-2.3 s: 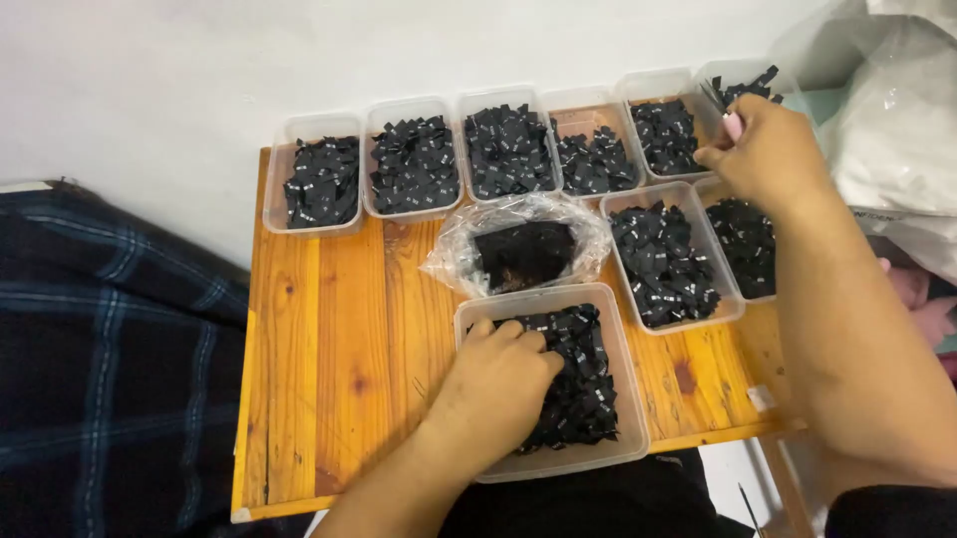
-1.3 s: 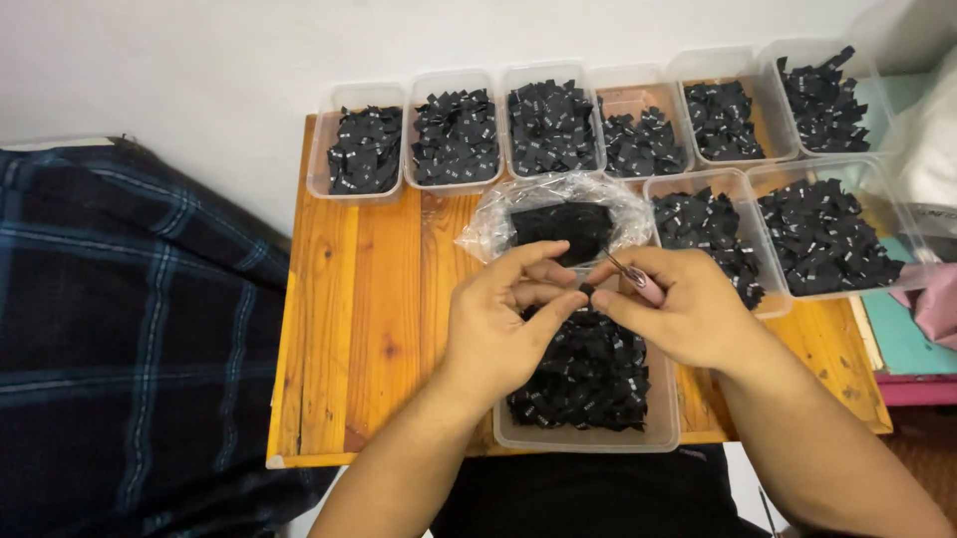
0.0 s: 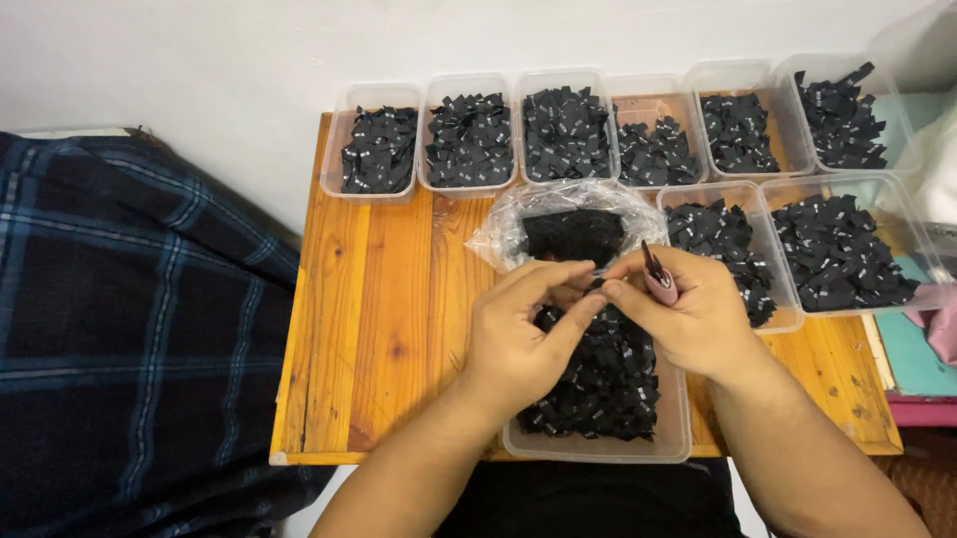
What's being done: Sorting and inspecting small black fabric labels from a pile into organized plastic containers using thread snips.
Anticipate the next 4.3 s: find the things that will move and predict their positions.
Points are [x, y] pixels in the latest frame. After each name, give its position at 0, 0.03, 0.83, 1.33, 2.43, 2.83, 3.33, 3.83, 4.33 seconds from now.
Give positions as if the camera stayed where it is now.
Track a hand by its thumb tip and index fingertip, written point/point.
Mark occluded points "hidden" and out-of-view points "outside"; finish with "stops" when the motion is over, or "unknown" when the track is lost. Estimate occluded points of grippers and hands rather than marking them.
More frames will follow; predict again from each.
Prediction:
pink-handled thread snips: [656, 275] [656, 275] [612, 302] stops
small black fabric label: [595, 284] [595, 284] [564, 278] [564, 282] stops
left hand: [602, 295]/[591, 271] [599, 295]/[592, 275] [562, 280]/[563, 276] [564, 283]/[565, 284] stops
right hand: [609, 285]/[608, 278] [608, 285]/[607, 279] [602, 302]/[593, 298] [602, 304]/[593, 304] [607, 304]/[599, 307] stops

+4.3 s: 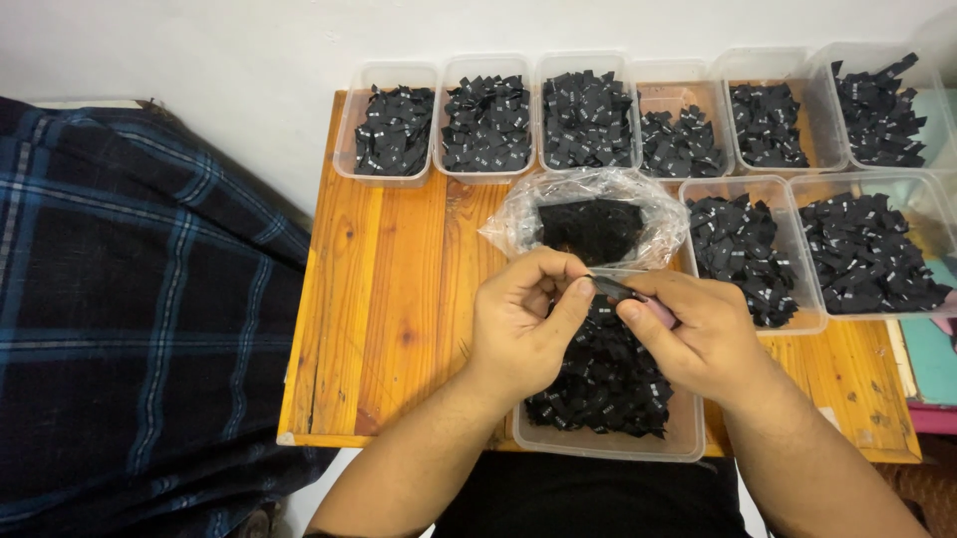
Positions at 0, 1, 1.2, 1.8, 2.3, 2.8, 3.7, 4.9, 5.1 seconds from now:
pink-handled thread snips: [636, 297] [636, 297] [636, 297] [637, 299] [634, 298] [642, 269] [632, 278] [659, 242] [664, 246]
small black fabric label: [591, 278] [596, 282] [596, 282] [598, 287] [595, 284] [599, 259] [593, 260] [581, 248] [580, 248]
left hand: [590, 277]/[591, 279] [597, 283]/[597, 282] [598, 284]/[598, 283] [600, 290]/[598, 290] [595, 288]/[596, 287] [589, 261]/[592, 258] [591, 264]/[593, 255] [576, 258]/[578, 245] [576, 258]/[575, 247]
right hand: [625, 299]/[622, 305] [627, 300]/[619, 302] [628, 302]/[619, 304] [623, 297]/[618, 303] [622, 296]/[617, 304] [635, 264]/[624, 278] [624, 280]/[615, 287] [652, 252]/[642, 200] [638, 259]/[640, 218]

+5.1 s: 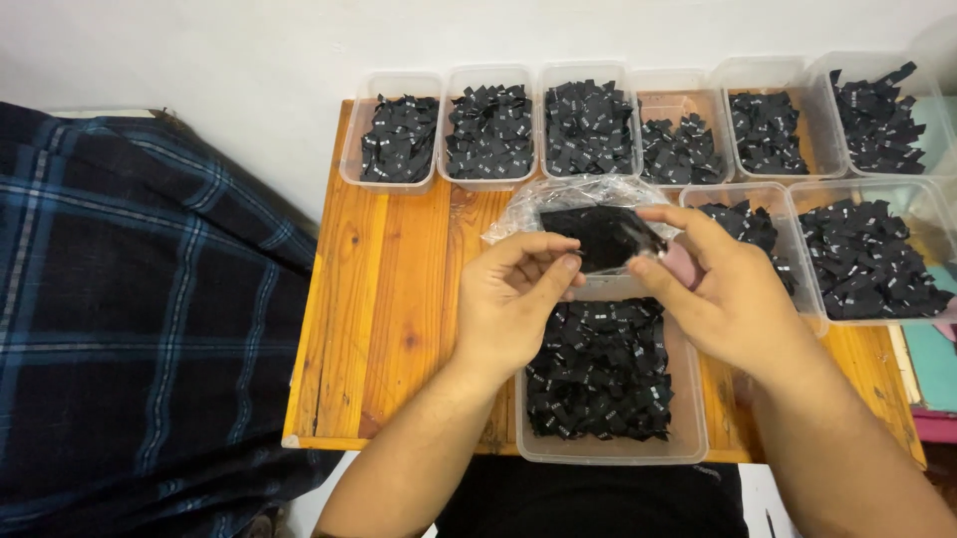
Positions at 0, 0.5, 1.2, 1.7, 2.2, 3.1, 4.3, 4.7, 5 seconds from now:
pink-handled thread snips: [662, 251] [656, 263] [667, 263] [664, 268] [621, 273] [625, 288] [638, 269] [639, 257] [663, 259]
small black fabric label: [580, 253] [597, 265] [606, 268] [609, 274] [587, 262] [589, 276] [589, 268] stops
left hand: [576, 263]/[575, 252] [590, 267]/[586, 253] [593, 278]/[595, 265] [598, 275]/[601, 261] [581, 267]/[581, 259] [586, 279]/[589, 267] [585, 274]/[585, 263] [575, 269]/[584, 250] [567, 277]/[588, 251]
right hand: [637, 264]/[639, 223] [616, 277]/[612, 267] [626, 279]/[623, 270] [622, 275]/[618, 271] [620, 275]/[600, 279] [618, 290]/[606, 293] [640, 275]/[621, 283] [639, 256]/[623, 260] [634, 264]/[631, 257]

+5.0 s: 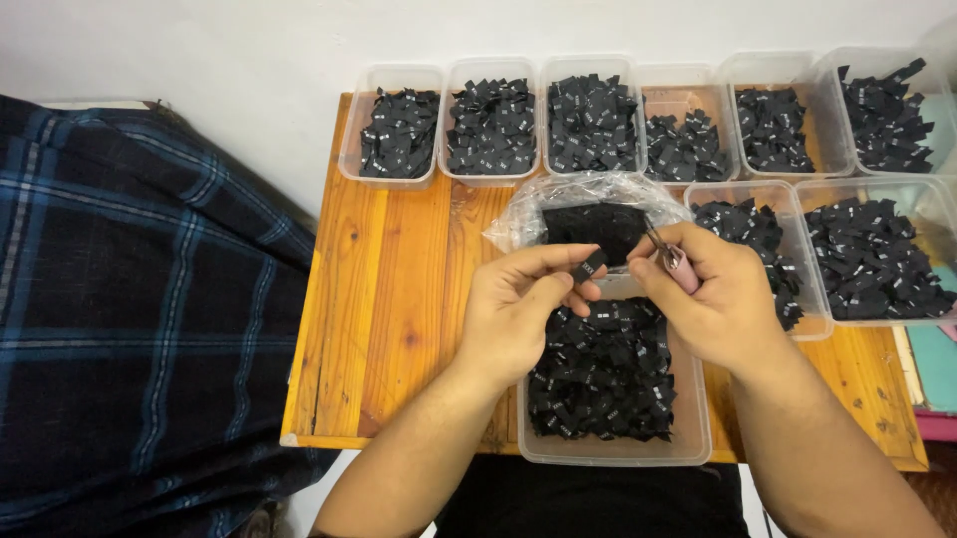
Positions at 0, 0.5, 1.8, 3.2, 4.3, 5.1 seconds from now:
pink-handled thread snips: [670, 257] [665, 263] [851, 183] [669, 289] [672, 273] [678, 266]
small black fabric label: hidden hidden hidden [624, 311] [608, 277] [610, 274]
left hand: [571, 276]/[593, 249] [576, 291]/[602, 257] [564, 360]/[603, 366] [614, 321]/[620, 280] [596, 278]/[593, 263] [600, 278]/[595, 262]
right hand: [639, 262]/[636, 255] [630, 267]/[626, 265] [813, 181]/[809, 190] [641, 313]/[636, 317] [625, 289]/[621, 286] [627, 282]/[622, 276]

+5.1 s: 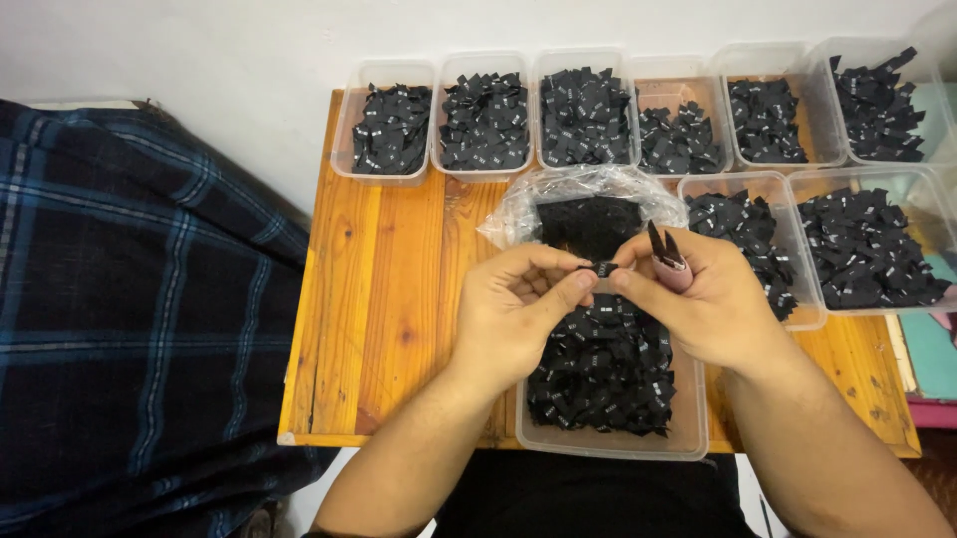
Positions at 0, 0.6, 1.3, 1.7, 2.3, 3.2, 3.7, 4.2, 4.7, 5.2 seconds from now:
pink-handled thread snips: [670, 260] [666, 270] [660, 295] [653, 306] [655, 277] [629, 282] stops
left hand: [592, 274]/[587, 257] [603, 279]/[606, 269] [604, 294]/[607, 273] [605, 293]/[609, 271] [589, 286]/[587, 264] [583, 273]/[587, 264] [584, 273]/[589, 266] [578, 270]/[592, 268] [587, 274]/[602, 277] [584, 269]/[601, 276]
right hand: [620, 277]/[615, 271] [624, 277]/[616, 275] [612, 277]/[610, 273] [613, 276]/[612, 277] [643, 281]/[627, 256] [620, 287]/[610, 276] [619, 284]/[608, 279] [632, 283]/[622, 274] [621, 287]/[611, 275] [620, 283]/[610, 279]

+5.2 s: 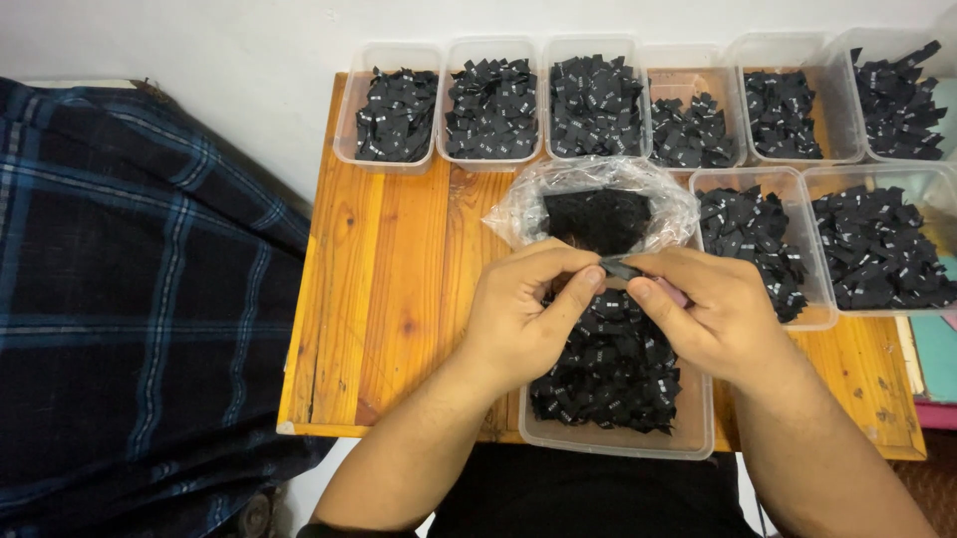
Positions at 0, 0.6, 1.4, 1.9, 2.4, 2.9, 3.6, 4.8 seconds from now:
pink-handled thread snips: [646, 279] [651, 248] [690, 203] [701, 203] [705, 220] [712, 215] [712, 211] [701, 219]
small black fabric label: [603, 265] [599, 249] [605, 180] [614, 164] [618, 171] [645, 178] [653, 204] [649, 220]
left hand: [596, 262]/[613, 270] [589, 252]/[605, 252] [592, 195]/[595, 165] [601, 175]/[600, 148] [605, 181]/[611, 163] [629, 193]/[650, 181] [652, 208]/[654, 172] [642, 219]/[646, 208]
right hand: [631, 278]/[621, 272] [650, 241]/[634, 237] [703, 210]/[675, 199] [700, 213]/[681, 200] [673, 221]/[676, 198] [673, 219]/[668, 205] [660, 222]/[664, 218] [653, 223]/[659, 216]

